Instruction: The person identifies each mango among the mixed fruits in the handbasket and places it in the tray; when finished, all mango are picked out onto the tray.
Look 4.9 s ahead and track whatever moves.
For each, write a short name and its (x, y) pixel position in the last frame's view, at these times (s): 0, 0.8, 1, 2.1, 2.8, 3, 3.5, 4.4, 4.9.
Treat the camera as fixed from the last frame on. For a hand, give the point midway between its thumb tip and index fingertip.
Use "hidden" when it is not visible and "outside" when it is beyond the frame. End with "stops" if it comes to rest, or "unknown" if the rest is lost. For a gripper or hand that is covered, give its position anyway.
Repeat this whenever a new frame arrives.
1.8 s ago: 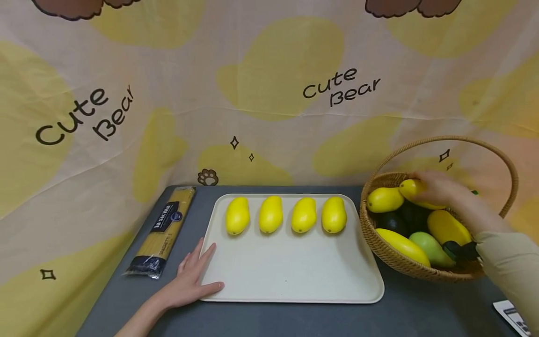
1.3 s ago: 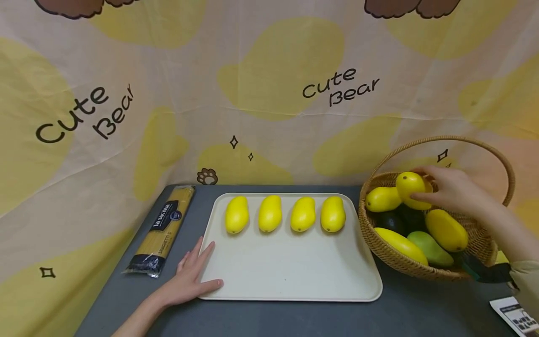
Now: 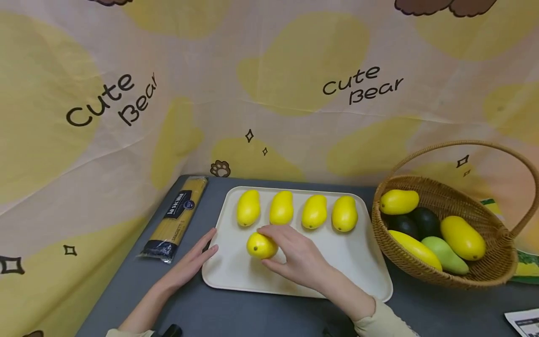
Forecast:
large yellow mango: (263, 245) (237, 258) stops
large yellow mango: (415, 250) (415, 250) (415, 250) (415, 250) (415, 250) (415, 250) (415, 250) (415, 250) (418, 222)
right hand: (258, 248) (230, 270) (230, 276) (230, 272) (295, 249) (325, 240) (396, 231) (403, 244) (416, 213)

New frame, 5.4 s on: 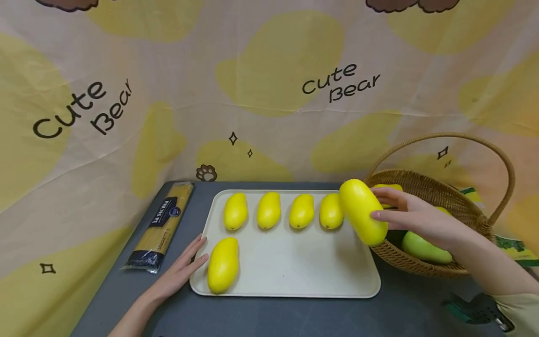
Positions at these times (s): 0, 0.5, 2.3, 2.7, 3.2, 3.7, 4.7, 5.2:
large yellow mango: (363, 213) (308, 240) (266, 264) stops
right hand: (368, 202) (308, 231) (258, 243) (256, 243) (258, 240) (292, 221) (375, 186) (368, 196)

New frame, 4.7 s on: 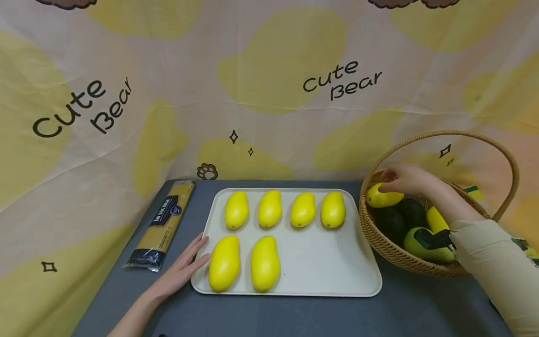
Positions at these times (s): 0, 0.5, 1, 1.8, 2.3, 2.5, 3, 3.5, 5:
large yellow mango: (385, 195) (382, 194) (384, 195) (393, 192) (386, 201) (369, 208) (322, 243) (307, 254) (305, 265)
right hand: (377, 184) (370, 194) (375, 194) (387, 189) (391, 198) (373, 206) (321, 245) (304, 257) (304, 276)

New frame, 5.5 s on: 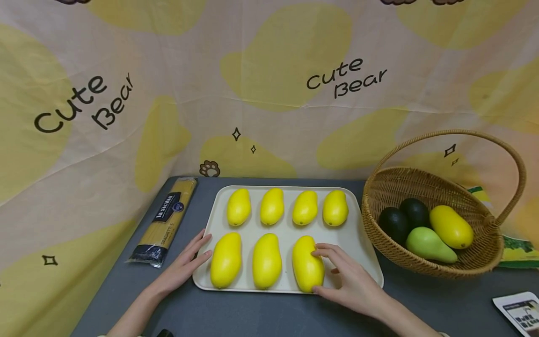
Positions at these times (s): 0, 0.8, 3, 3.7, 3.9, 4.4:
large yellow mango: (451, 227) (451, 227) (450, 221) (410, 209) (396, 215) (359, 248)
right hand: (308, 273) (338, 258) (443, 209) (413, 199) (400, 205) (355, 239)

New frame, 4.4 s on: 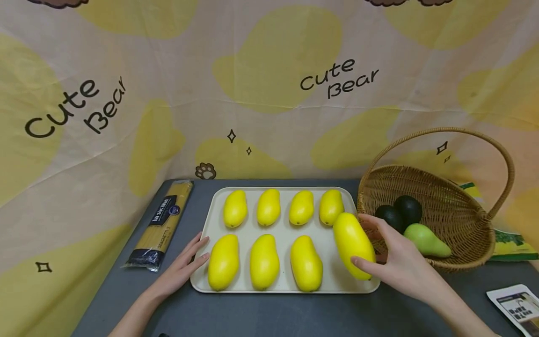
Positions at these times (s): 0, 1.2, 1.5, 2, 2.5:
large yellow mango: (354, 246) (342, 261) stops
right hand: (350, 237) (336, 254) (333, 255) stops

